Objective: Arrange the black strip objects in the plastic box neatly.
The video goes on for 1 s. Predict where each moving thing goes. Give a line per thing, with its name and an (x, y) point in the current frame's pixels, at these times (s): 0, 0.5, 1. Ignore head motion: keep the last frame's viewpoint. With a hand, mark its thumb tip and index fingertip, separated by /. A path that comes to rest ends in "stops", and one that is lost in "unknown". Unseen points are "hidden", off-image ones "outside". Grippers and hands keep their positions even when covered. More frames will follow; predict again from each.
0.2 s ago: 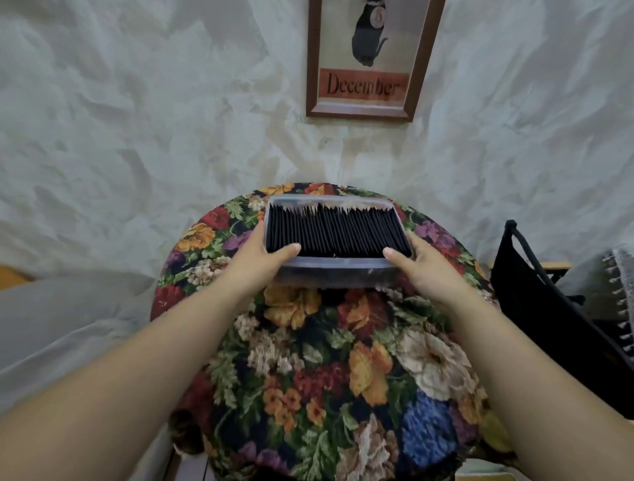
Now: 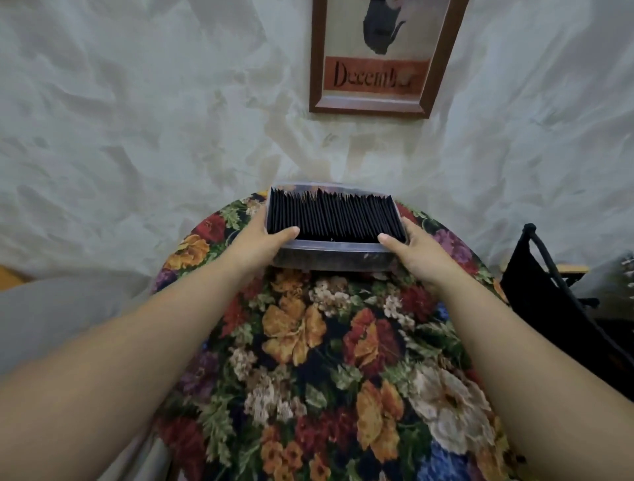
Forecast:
clear plastic box of black strips: (335, 226) (330, 198) (345, 186)
left hand: (298, 223)/(285, 199) (300, 204)/(283, 184) (317, 192)/(299, 171)
right hand: (378, 232)/(381, 215) (366, 215)/(372, 195) (377, 207)/(386, 185)

